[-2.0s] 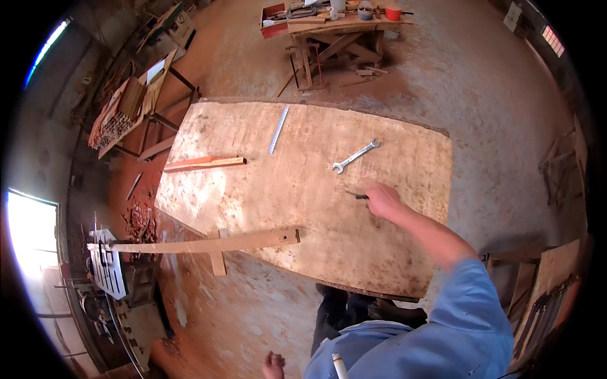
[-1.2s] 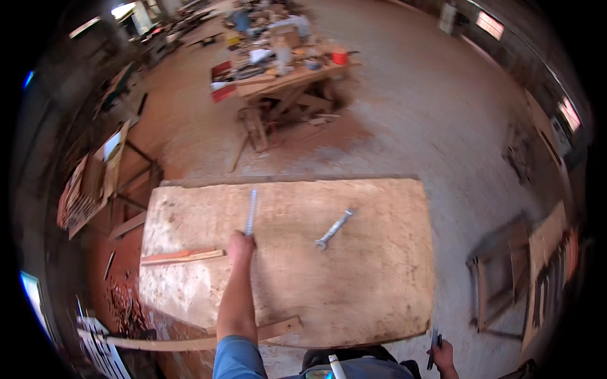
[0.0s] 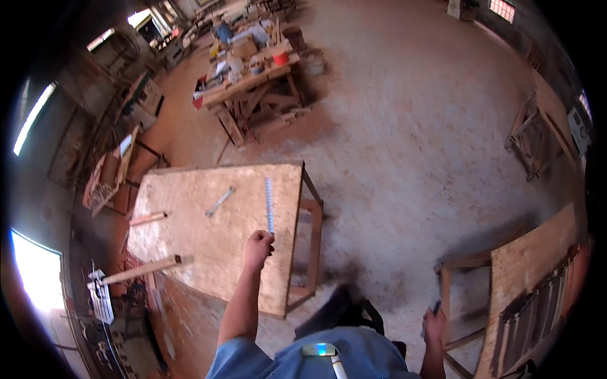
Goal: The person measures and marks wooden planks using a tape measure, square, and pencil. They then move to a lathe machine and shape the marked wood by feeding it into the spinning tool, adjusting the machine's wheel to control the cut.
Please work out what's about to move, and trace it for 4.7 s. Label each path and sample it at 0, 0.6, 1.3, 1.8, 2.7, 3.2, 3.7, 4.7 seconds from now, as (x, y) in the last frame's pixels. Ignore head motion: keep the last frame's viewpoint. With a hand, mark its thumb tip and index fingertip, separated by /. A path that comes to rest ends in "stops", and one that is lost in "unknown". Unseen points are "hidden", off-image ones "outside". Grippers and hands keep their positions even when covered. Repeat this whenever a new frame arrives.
short steel ruler: (430, 320) (430, 198) (406, 101) (350, 96) (285, 99) (250, 140) (221, 146) (176, 145)
black marker pen: (435, 311) (463, 241) (406, 99) (352, 95) (286, 97) (252, 138) (224, 143) (176, 145)
long steel ruler: (269, 207) (286, 153) (265, 116) (229, 110) (209, 99) stops
red-lined wooden tool drawer: (200, 93) (200, 93) (200, 93) (200, 93) (200, 93) (200, 93) (200, 93) (212, 85)
left hand: (271, 235)/(270, 239) (299, 183)/(300, 185) (275, 147)/(274, 147) (242, 131)/(242, 132) (205, 112)/(207, 113) (207, 107)/(208, 110) (191, 105)/(194, 112) (215, 92)/(218, 93)
right hand: (429, 312)/(428, 313) (457, 244)/(458, 246) (404, 104)/(405, 106) (351, 100)/(353, 100) (283, 102)/(283, 103) (248, 143)/(246, 143) (222, 145)/(220, 146) (176, 143)/(174, 147)

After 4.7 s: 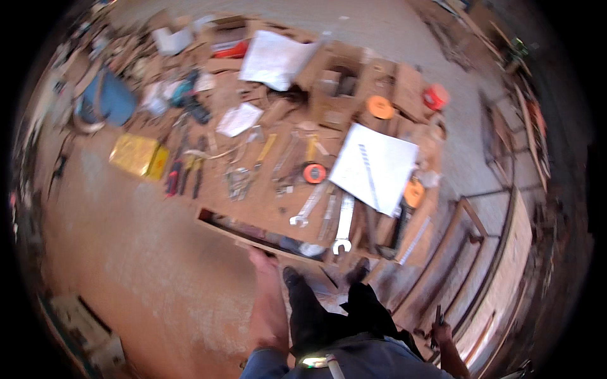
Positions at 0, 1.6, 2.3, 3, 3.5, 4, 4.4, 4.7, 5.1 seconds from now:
short steel ruler: (437, 322) (515, 188) (521, 182) (526, 216) (545, 223) (547, 247) (548, 262) (546, 267) (545, 276)
black marker pen: (442, 321) (516, 191) (522, 186) (527, 218) (545, 224) (546, 253) (548, 266) (540, 287) (535, 298)
cigarette: (335, 367) (335, 367) (335, 367) (335, 367) (553, 218) (548, 247) (549, 260) (548, 263) (548, 271)
left hand: (248, 240)/(255, 234) (470, 117)/(465, 118) (541, 121)/(540, 123) (573, 185)/(570, 186) (552, 219)/(553, 223) (548, 245)/(547, 246) (549, 261)/(548, 261) (547, 266)/(546, 266) (546, 275)/(546, 274)
right hand: (433, 324)/(432, 329) (515, 185)/(511, 188) (522, 182)/(520, 180) (526, 215)/(526, 213) (546, 221)/(545, 222) (547, 250)/(546, 250) (549, 265)/(547, 265) (541, 285)/(539, 286) (535, 296)/(534, 296)

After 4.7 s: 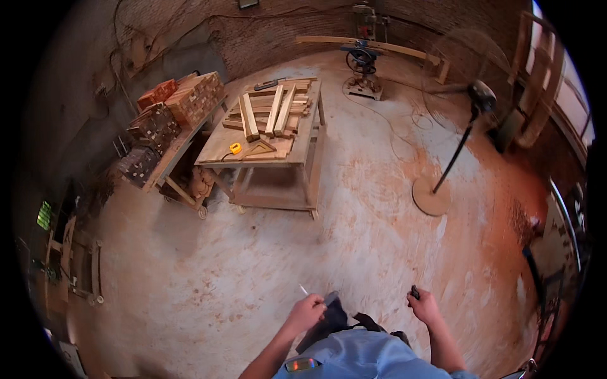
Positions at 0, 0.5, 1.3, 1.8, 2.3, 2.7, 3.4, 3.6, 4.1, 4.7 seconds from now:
short steel ruler: (327, 300) (316, 181) (283, 125) (270, 124) stops
black marker pen: (415, 294) (410, 208) (356, 114) (331, 106) (332, 100) (331, 99) (329, 103) stops
cigarette: (304, 291) (294, 177) (270, 127) (259, 125) (260, 124) (263, 123) stops
left hand: (324, 305)/(323, 304) (314, 185)/(311, 187) (287, 125)/(280, 126) (274, 123)/(265, 123) (275, 123)/(266, 123) stops
right hand: (409, 296)/(410, 298) (405, 211)/(406, 215) (353, 116)/(357, 119) (329, 108)/(333, 110) (330, 101)/(335, 102) (330, 101)/(334, 102) (328, 104)/(332, 106) stops

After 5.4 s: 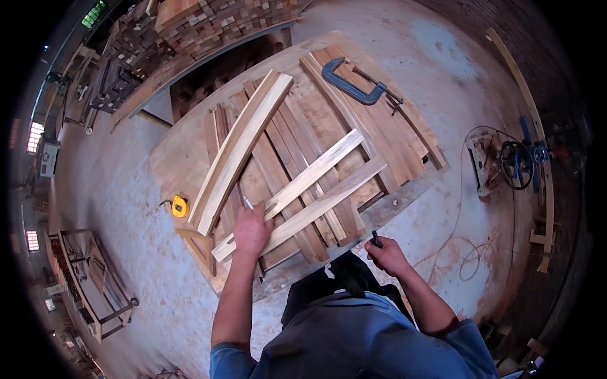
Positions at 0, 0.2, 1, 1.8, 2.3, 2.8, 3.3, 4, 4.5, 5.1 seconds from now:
short steel ruler: (269, 208) (269, 208) hidden (364, 176) (385, 138) (369, 136) (220, 180) (238, 170) (298, 101) (338, 94)
black marker pen: (377, 241) (361, 234) (349, 224) (436, 228) (447, 235) (446, 233) (430, 236) (427, 250) (438, 249) (430, 96)
cigarette: (249, 204) (248, 201) (275, 206) (376, 157) (409, 134) (311, 143) (207, 161) (211, 157) (289, 75) (349, 81)
pair of pale wooden planks: (303, 194) (303, 194) (308, 198) (370, 173) (389, 145) stops
pair of pale planks with a brown stripe: (237, 150) (237, 150) (237, 150) (237, 150) (237, 150) (237, 150) (240, 141) (254, 132) (328, 86) (362, 101)
left hand: (271, 222)/(263, 204) (271, 223)/(264, 207) (302, 230)/(285, 196) (383, 185)/(375, 154) (399, 155)/(407, 138) (389, 151)/(394, 122) (240, 180)/(213, 155) (249, 174)/(226, 153) (310, 107)/(302, 78) (351, 109)/(358, 85)
right hand: (367, 245)/(368, 253) (350, 236)/(352, 246) (341, 226)/(336, 234) (431, 221)/(426, 225) (442, 228)/(438, 232) (441, 226)/(438, 230) (424, 231)/(423, 235) (422, 244)/(419, 248) (434, 244)/(430, 249) (425, 96)/(429, 102)

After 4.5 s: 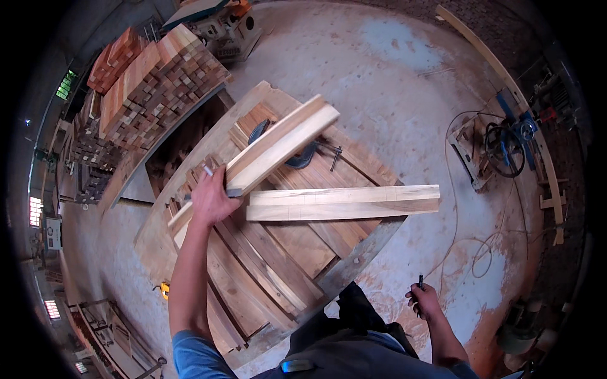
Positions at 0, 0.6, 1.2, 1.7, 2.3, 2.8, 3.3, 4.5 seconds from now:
short steel ruler: (224, 194) (263, 162) (256, 158) (249, 149) (209, 168) (221, 340) (242, 358) (268, 341)
black marker pen: (420, 289) (366, 139) (306, 105) (308, 99) (322, 81) (349, 159) (302, 312) (335, 313)
cigarette: (208, 171) (272, 152) (276, 152) (273, 134) (240, 140) hidden hidden (258, 330)
pair of pale planks with a brown stripe: (254, 163) (292, 167) (287, 169) (280, 157) stops
blue C-clamp: (296, 152) (296, 152) (287, 115) (294, 107) (287, 111) stops
left hand: (237, 197)/(223, 167) (281, 183)/(282, 153) (282, 181)/(284, 151) (278, 167)/(280, 141) (245, 166)/(245, 143) (243, 338)/(227, 336) (260, 345)/(249, 339) (280, 338)/(266, 322)
right hand: (414, 285)/(412, 290) (358, 143)/(368, 145) (307, 113)/(311, 111) (310, 108)/(316, 108) (317, 86)/(323, 89) (335, 171)/(336, 173) (294, 320)/(297, 319) (322, 310)/(325, 313)

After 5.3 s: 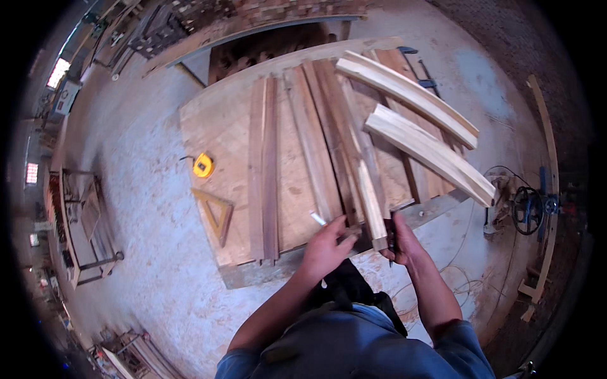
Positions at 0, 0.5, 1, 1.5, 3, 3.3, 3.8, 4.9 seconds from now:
short steel ruler: (341, 237) (288, 246) (213, 253) (236, 281) (229, 181) stops
black marker pen: (391, 242) (394, 227) (409, 261) (389, 206) (298, 258) (290, 279) (428, 204) (432, 194)
cigarette: (318, 219) (263, 237) (190, 228) (207, 262) hidden (258, 273) (175, 268) (188, 253)
brown plank with a pale streak: (353, 156) (365, 165) (302, 236) (303, 232) (319, 231) stops
yellow tape measure: (202, 166) (202, 166) (202, 166) (202, 166) (207, 267) (279, 293) (191, 280) (201, 267)
left hand: (353, 238)/(344, 219) (298, 244)/(288, 233) (197, 223)/(205, 229) (217, 257)/(220, 259) (190, 256)/(210, 244) (295, 297)/(284, 272) (195, 283)/(195, 276) (206, 266)/(204, 268)
right hand: (394, 211)/(373, 224) (381, 237)/(385, 228) (405, 270)/(407, 248) (389, 214)/(388, 194) (284, 262)/(286, 256) (286, 288)/(284, 277) (414, 200)/(415, 202) (424, 186)/(424, 195)

